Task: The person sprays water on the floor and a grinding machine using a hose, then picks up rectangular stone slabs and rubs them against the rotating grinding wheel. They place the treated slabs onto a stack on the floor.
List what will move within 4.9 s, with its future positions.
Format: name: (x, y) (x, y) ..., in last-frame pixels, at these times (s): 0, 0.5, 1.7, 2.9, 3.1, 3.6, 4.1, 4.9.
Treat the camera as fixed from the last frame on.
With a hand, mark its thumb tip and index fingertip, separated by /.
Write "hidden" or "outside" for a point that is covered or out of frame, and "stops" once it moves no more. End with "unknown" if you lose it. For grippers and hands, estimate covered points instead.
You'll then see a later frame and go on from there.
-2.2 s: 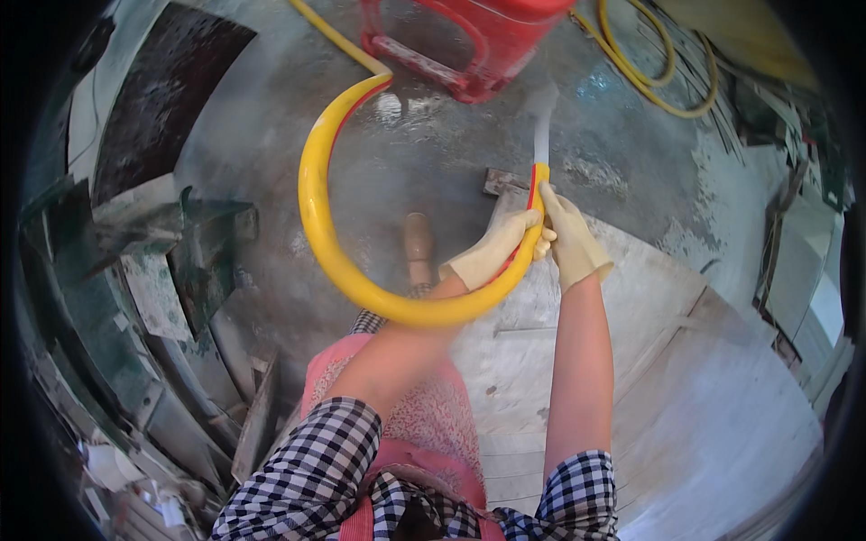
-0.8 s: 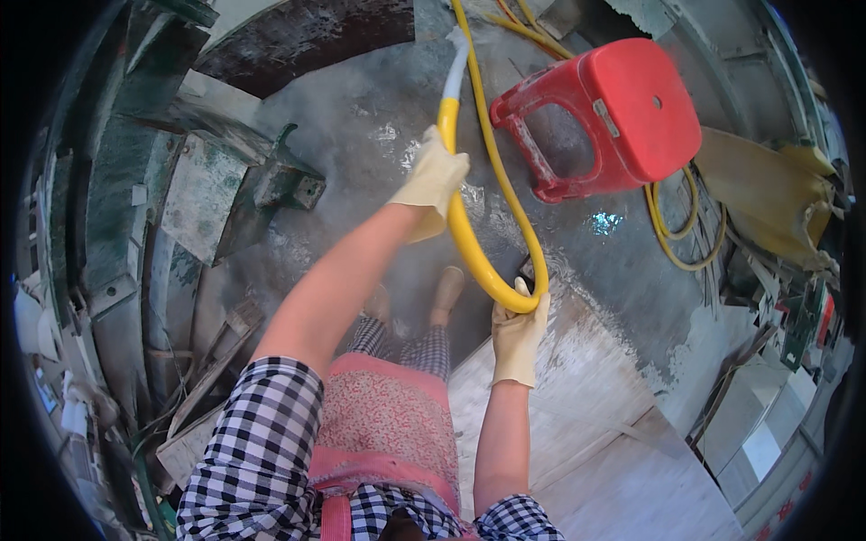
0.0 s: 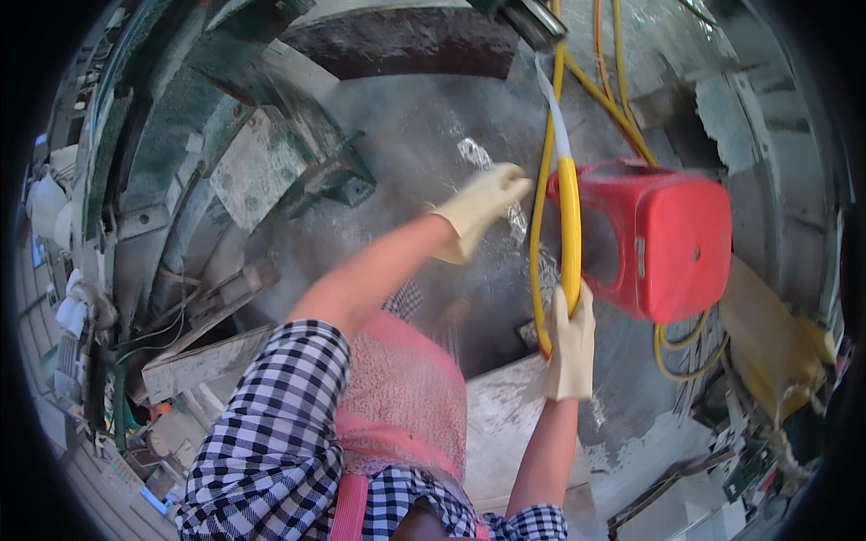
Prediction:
yellow water hose: (571, 250) (562, 217) (464, 231) (622, 180) (564, 136) (472, 83) (492, 70) (596, 238)
dark reddish-brown slab: (402, 43) (415, 47) (473, 68) (411, 113) (406, 127) (397, 117) (395, 88) (401, 85)
left hand: (528, 185)/(520, 173) (382, 27)/(386, 14) (418, 48)/(413, 34) (384, 100)/(383, 100) (377, 114)/(378, 115) (371, 105)/(370, 109) (377, 77)/(377, 75) (382, 76)/(387, 64)
right hand: (560, 292)/(569, 277) (554, 258)/(560, 259) (483, 268)/(485, 260) (622, 188)/(615, 190) (590, 164)/(592, 173) (498, 102)/(500, 111) (526, 108)/(525, 118) (593, 139)/(586, 137)

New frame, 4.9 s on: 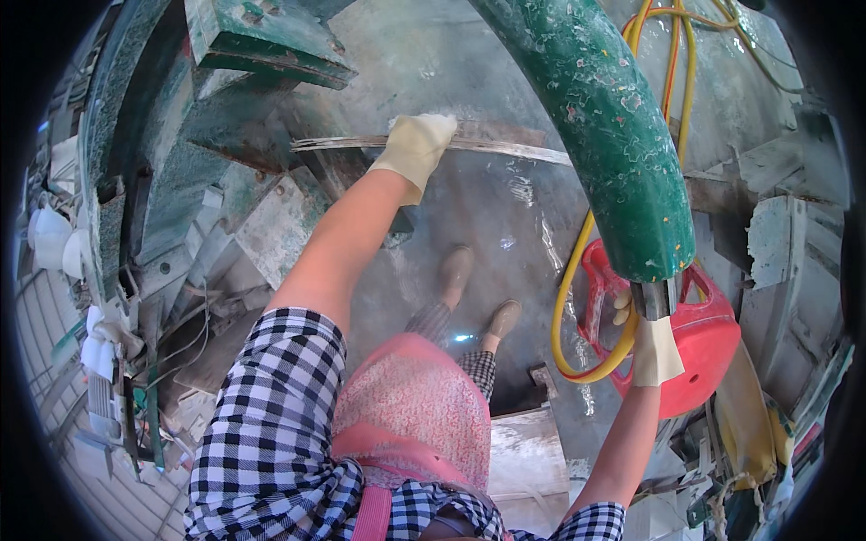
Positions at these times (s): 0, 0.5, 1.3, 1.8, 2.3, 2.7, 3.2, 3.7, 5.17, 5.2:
yellow water hose: (616, 354) (620, 355) (686, 240) (693, 253) (578, 275) (393, 326) (299, 313) (293, 306) (304, 318) (303, 318)
dark reddish-brown slab: (453, 142) (433, 107) (434, 88) (415, 104) stops
pale worn rectangular slab: hidden hidden hidden hidden (231, 390) (231, 390) (231, 390) (211, 399) (241, 388) (238, 386)
left hand: (435, 142)/(442, 125) (408, 104)/(419, 98) (412, 99)/(419, 52) (379, 341)/(376, 314) (380, 420)/(368, 405) (397, 437)/(387, 427) (310, 412)/(310, 405) (185, 411)/(173, 403) (230, 414)/(224, 408) (227, 411)/(221, 404)
right hand: (643, 256)/(637, 247) (649, 281)/(645, 270) (670, 293)/(659, 275) (678, 295)/(666, 283) (594, 313)/(596, 313) (414, 350)/(431, 338) (318, 333)/(328, 322) (311, 323)/(315, 313) (327, 355)/(336, 335) (326, 354)/(336, 336)

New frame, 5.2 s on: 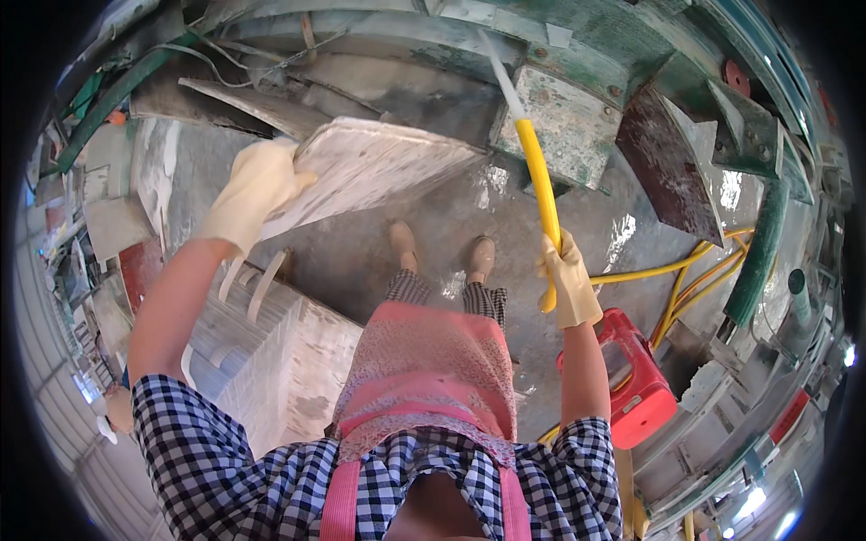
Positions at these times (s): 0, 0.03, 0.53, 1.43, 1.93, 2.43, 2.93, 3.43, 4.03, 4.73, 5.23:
yellow water hose: (543, 189) (543, 189) (551, 182) (528, 238) (438, 258) (406, 236) (333, 212) (301, 197) (315, 169) (366, 180) (318, 198)
pale worn rectangular slab: (365, 165) (368, 160) (370, 128) (417, 77) (413, 79) (454, 89) (462, 109) (455, 105) (457, 102) (450, 47) (416, 65)
left hand: (309, 180)/(295, 164) (315, 171)/(301, 155) (352, 113)/(337, 96) outside (366, 6)/outside (426, 100)/(419, 94) (438, 118)/(436, 121) (435, 121)/(423, 117) (425, 107)/(423, 110) (416, 40)/(413, 33) (311, 98)/(272, 72)
right hand: (544, 235)/(543, 226) (545, 234)/(544, 226) (553, 228)/(547, 219) (545, 288)/(542, 283) (476, 287)/(473, 281) (440, 261)/(440, 247) (403, 233)/(411, 226) (372, 213)/(370, 201) (371, 192)/(376, 179) (379, 192)/(382, 183) (375, 220)/(375, 206)

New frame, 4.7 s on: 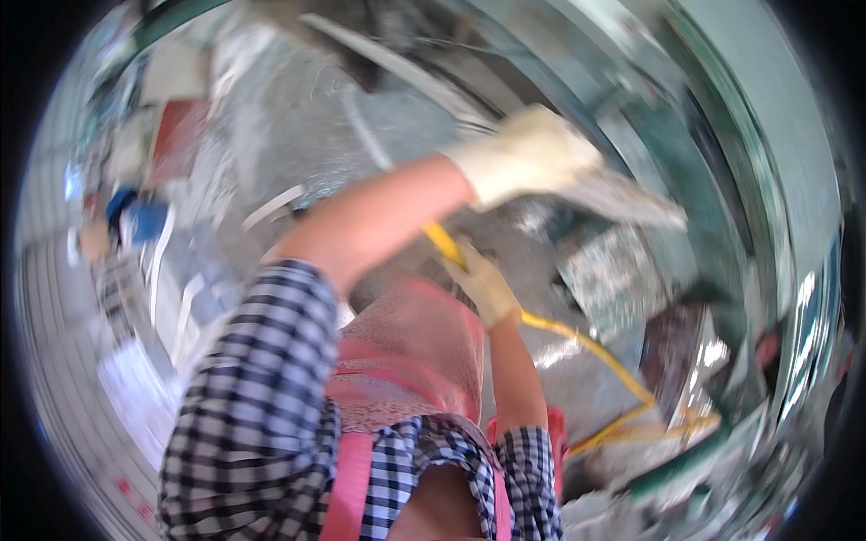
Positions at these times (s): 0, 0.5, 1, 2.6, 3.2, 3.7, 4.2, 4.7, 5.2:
yellow water hose: (441, 241) (387, 214) (296, 257) (319, 223) (279, 229) (276, 213) (281, 200) (275, 207) (278, 214)
pale worn rectangular slab: (589, 187) (550, 180) stops
left hand: (570, 177)/(573, 163) (447, 170)/(425, 114) (243, 217)/(268, 200) (231, 129)/(250, 122) (204, 145)/(217, 142) (210, 129)/(225, 127) (222, 116)/(237, 117) (221, 138)/(234, 137) (226, 139)/(236, 136)
right hand: (446, 263)/(452, 248) (428, 274)/(433, 256) (317, 298)/(329, 276) (378, 317)/(397, 295) (349, 320)/(373, 298) (346, 316)/(376, 298) (339, 308)/(376, 299) (333, 304)/(366, 290) (327, 311)/(363, 291)

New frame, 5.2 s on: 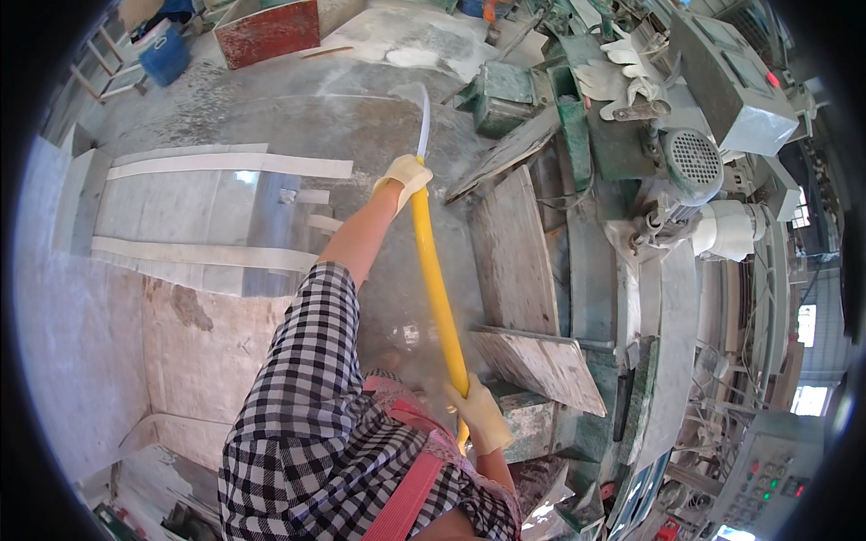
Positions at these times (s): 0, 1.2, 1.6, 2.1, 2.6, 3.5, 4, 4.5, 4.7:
yellow water hose: (436, 287) (438, 269) (450, 254) (422, 264) (405, 271) (422, 261) (421, 264) (412, 267) (409, 268)
left hand: (425, 174)/(423, 175) (436, 150)/(429, 151) (453, 131)/(447, 134) (404, 138)/(403, 140) (372, 158)/(367, 158) (390, 136)/(392, 146) (375, 141)/(378, 150) (358, 140)/(364, 151) (353, 141)/(358, 151)
right hand: (445, 383)/(458, 379) (447, 373)/(455, 371) (450, 362)/(458, 360) (441, 360)/(449, 357) (435, 367)/(442, 363) (446, 365)/(453, 362) (449, 365)/(454, 358) (443, 367)/(449, 365) (439, 368)/(446, 361)

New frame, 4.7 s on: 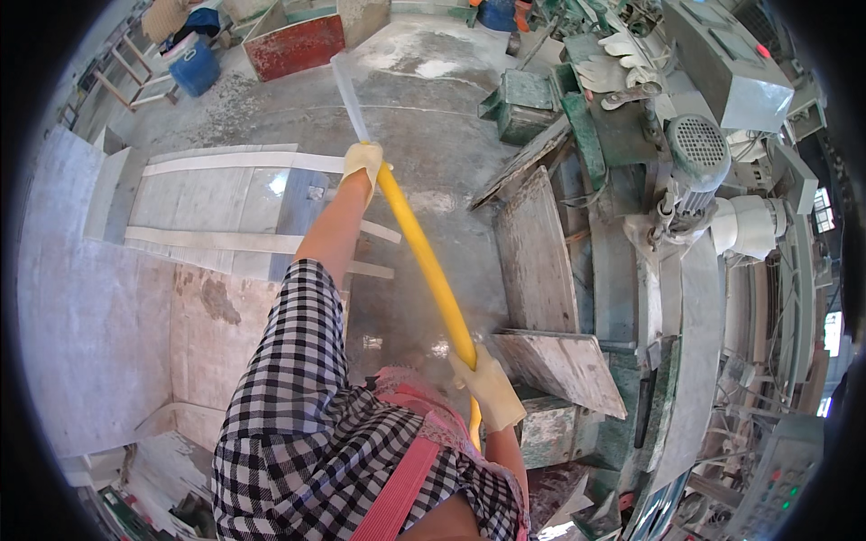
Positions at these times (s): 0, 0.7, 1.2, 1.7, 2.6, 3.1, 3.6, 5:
yellow water hose: (426, 260) (428, 261) (428, 262) (433, 264) (436, 267) (455, 274) (451, 276) (482, 267)
left hand: (375, 143)/(380, 153) (385, 140)/(389, 150) (384, 145)/(388, 154) (393, 142)/(396, 151) (404, 147)/(406, 158) (429, 161)/(430, 171) (428, 161)/(430, 171) (464, 144)/(465, 155)
right hand: (453, 356)/(462, 352) (453, 358)/(464, 354) (453, 359)/(459, 352) (455, 360)/(462, 354) (457, 365)/(466, 357) (470, 375)/(480, 374) (465, 375)/(475, 377) (482, 370)/(486, 373)

